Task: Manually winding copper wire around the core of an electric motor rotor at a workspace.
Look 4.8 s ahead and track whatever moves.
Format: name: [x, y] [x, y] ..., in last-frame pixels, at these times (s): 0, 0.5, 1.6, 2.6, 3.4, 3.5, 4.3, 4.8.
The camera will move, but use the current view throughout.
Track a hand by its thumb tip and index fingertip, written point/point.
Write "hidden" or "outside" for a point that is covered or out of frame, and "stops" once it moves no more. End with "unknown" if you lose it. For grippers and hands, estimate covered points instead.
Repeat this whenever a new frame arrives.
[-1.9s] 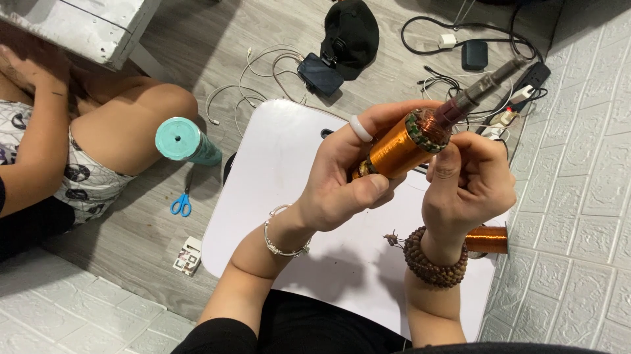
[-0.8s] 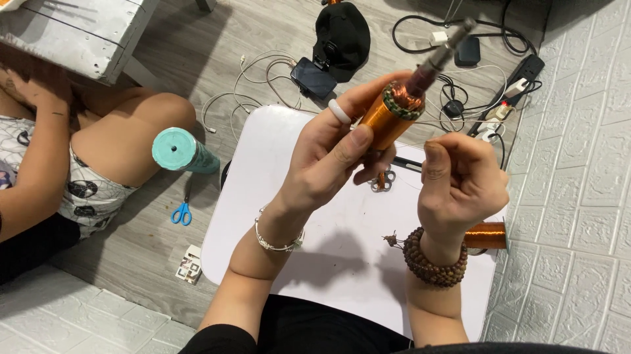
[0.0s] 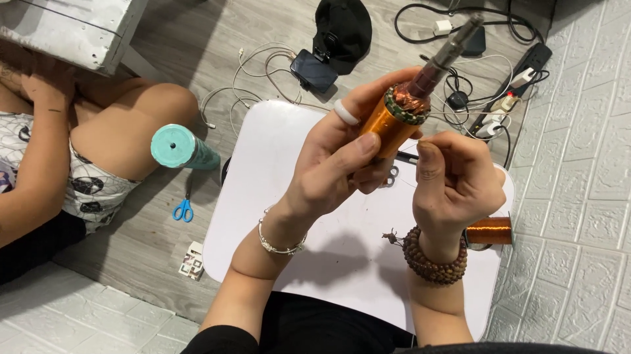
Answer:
copper-wound motor rotor: [399, 114] [394, 119] [400, 124] [410, 114] [409, 115] [411, 114] [414, 118] [420, 117]
left hand: [376, 138]/[408, 74] [380, 141]/[401, 87] [389, 168]/[410, 94] [393, 136]/[412, 71] [385, 154]/[418, 79] [387, 152]/[421, 80] [396, 138]/[421, 88] [391, 127]/[419, 85]
right hand: [428, 142]/[431, 141] [429, 144]/[430, 144] [427, 152]/[432, 150] [422, 145]/[425, 144] [416, 147]/[420, 149] [417, 149]/[422, 148] [416, 152]/[422, 150] [415, 148]/[419, 152]

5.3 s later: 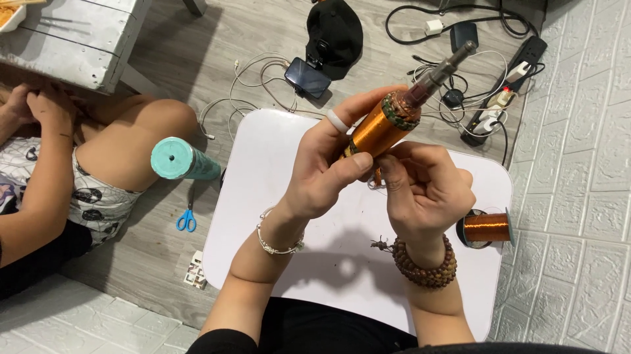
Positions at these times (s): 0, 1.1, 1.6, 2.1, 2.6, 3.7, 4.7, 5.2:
copper-wound motor rotor: [388, 122] [404, 118] [397, 116] [390, 119] [396, 112] [404, 111] [403, 123] [392, 121]
left hand: [373, 158]/[399, 92] [378, 137]/[401, 89] [370, 148]/[396, 85] [366, 147]/[398, 92] [368, 127]/[390, 87] [373, 130]/[402, 87] [374, 136]/[393, 92] [377, 161]/[394, 94]
right hand: [387, 155]/[395, 156] [393, 147]/[403, 150] [390, 148]/[400, 148] [390, 146]/[396, 144] [389, 142]/[393, 137] [394, 144]/[401, 150] [391, 150]/[399, 146] [398, 149]/[403, 152]

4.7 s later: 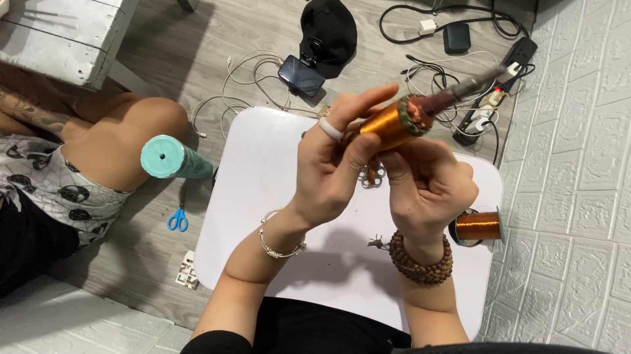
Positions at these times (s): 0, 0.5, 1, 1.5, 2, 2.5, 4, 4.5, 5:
copper-wound motor rotor: [399, 122] [388, 119] [386, 121] [392, 112] [388, 117] [394, 117] [396, 114] [390, 118] [386, 115]
left hand: [371, 135]/[390, 90] [373, 160]/[390, 93] [371, 160]/[386, 98] [369, 129]/[391, 84] [372, 150]/[393, 91] [376, 143]/[397, 94] [363, 125]/[389, 87] [369, 151]/[395, 92] [366, 148]/[388, 87]

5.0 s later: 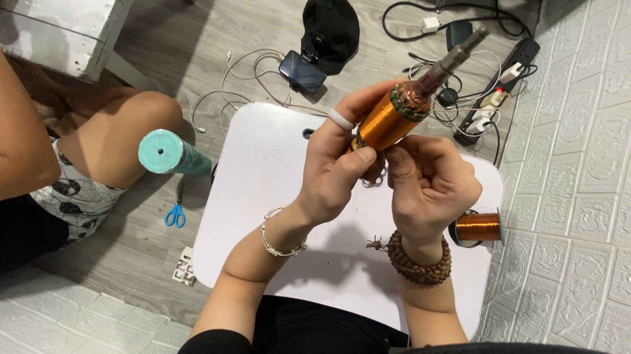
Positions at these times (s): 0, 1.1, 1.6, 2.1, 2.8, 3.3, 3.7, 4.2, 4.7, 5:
copper-wound motor rotor: [395, 114] [400, 115] [397, 120] [411, 117] [410, 111] [403, 108] [397, 114] [399, 112] [403, 113] [403, 119]
left hand: [375, 148]/[397, 85] [372, 143]/[395, 84] [373, 152]/[396, 92] [390, 143]/[410, 88] [378, 128]/[403, 91] [373, 123]/[396, 85] [376, 137]/[396, 93] [371, 129]/[396, 96] [371, 128]/[398, 96] [386, 148]/[406, 100]

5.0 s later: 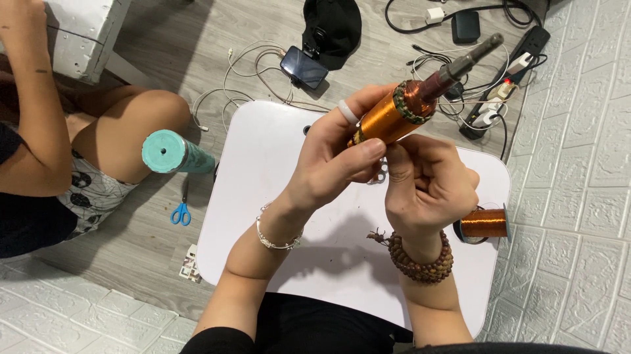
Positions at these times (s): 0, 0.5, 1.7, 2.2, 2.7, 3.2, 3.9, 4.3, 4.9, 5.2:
copper-wound motor rotor: [398, 113] [404, 112] [398, 114] [384, 113] [397, 118] [411, 131] [403, 125] [402, 123] [417, 133] [418, 135]
left hand: [380, 143]/[402, 93] [368, 130]/[395, 86] [379, 143]/[390, 94] [358, 139]/[380, 92] [370, 146]/[392, 102] [386, 150]/[408, 113] [375, 153]/[401, 101] [376, 154]/[399, 96] [389, 164]/[410, 105] [391, 162]/[411, 108]
right hand: [398, 143]/[403, 145] [395, 149]/[402, 151] [404, 151]/[405, 149] [381, 166]/[396, 149] [390, 161]/[403, 160] [401, 168]/[402, 170] [407, 161]/[408, 161] [380, 169]/[394, 161] [393, 171]/[401, 172] [400, 172]/[400, 172]

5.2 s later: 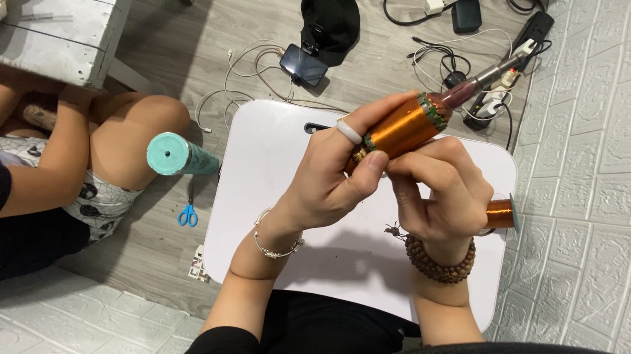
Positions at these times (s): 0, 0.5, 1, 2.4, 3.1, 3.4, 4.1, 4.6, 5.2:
copper-wound motor rotor: [411, 124] [405, 128] [409, 131] [405, 118] [407, 122] [399, 124] [396, 113] [396, 117] [394, 110]
left hand: [385, 152]/[404, 97] [379, 156]/[397, 101] [384, 161]/[405, 102] [381, 146]/[403, 94] [376, 153]/[411, 98] [374, 153]/[404, 102] [378, 156]/[389, 82] [365, 142]/[395, 88] [375, 142]/[385, 75]
right hand: [395, 163]/[396, 163] [390, 169]/[429, 152] [396, 165]/[437, 154] [393, 151]/[447, 95] [398, 149]/[443, 99] [391, 153]/[432, 102] [402, 142]/[427, 132] [404, 140]/[428, 131] [398, 153]/[410, 148]

